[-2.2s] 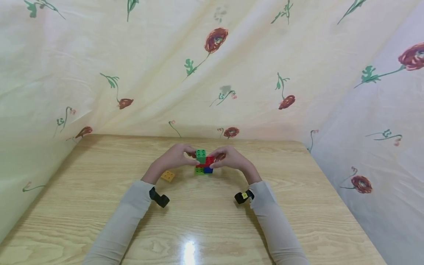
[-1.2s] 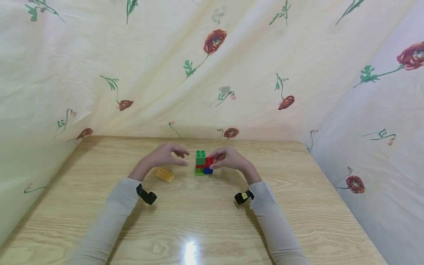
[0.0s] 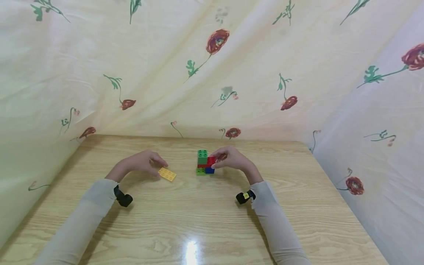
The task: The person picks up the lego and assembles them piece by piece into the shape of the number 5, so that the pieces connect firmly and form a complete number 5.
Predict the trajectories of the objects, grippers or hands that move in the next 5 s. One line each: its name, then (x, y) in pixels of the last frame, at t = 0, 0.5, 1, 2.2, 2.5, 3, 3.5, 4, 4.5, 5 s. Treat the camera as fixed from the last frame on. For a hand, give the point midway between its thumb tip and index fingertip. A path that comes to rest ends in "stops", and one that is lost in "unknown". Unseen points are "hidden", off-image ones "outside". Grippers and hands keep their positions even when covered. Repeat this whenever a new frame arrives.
flat yellow lego plate: (167, 174) (168, 174) (167, 174) (172, 166) (177, 156) (192, 143) (204, 143) (207, 147) (208, 148) (209, 150)
left hand: (171, 172) (170, 172) (170, 174) (174, 168) (179, 158) (195, 146) (206, 146) (209, 149) stops

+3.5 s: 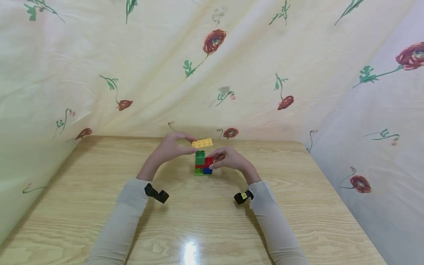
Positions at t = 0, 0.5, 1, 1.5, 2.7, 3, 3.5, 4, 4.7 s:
flat yellow lego plate: (202, 143) (205, 147) (206, 148) stops

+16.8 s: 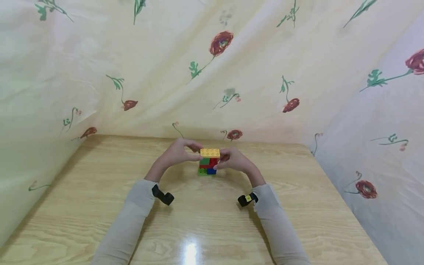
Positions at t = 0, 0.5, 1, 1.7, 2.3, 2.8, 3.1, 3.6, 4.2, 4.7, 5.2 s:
flat yellow lego plate: (210, 152) (210, 152) (209, 147) (206, 145) (204, 148) (203, 148) (202, 149) (201, 152) stops
left hand: (210, 154) (210, 153) (209, 147) (206, 145) (203, 148) (203, 149) (202, 150) (202, 154) stops

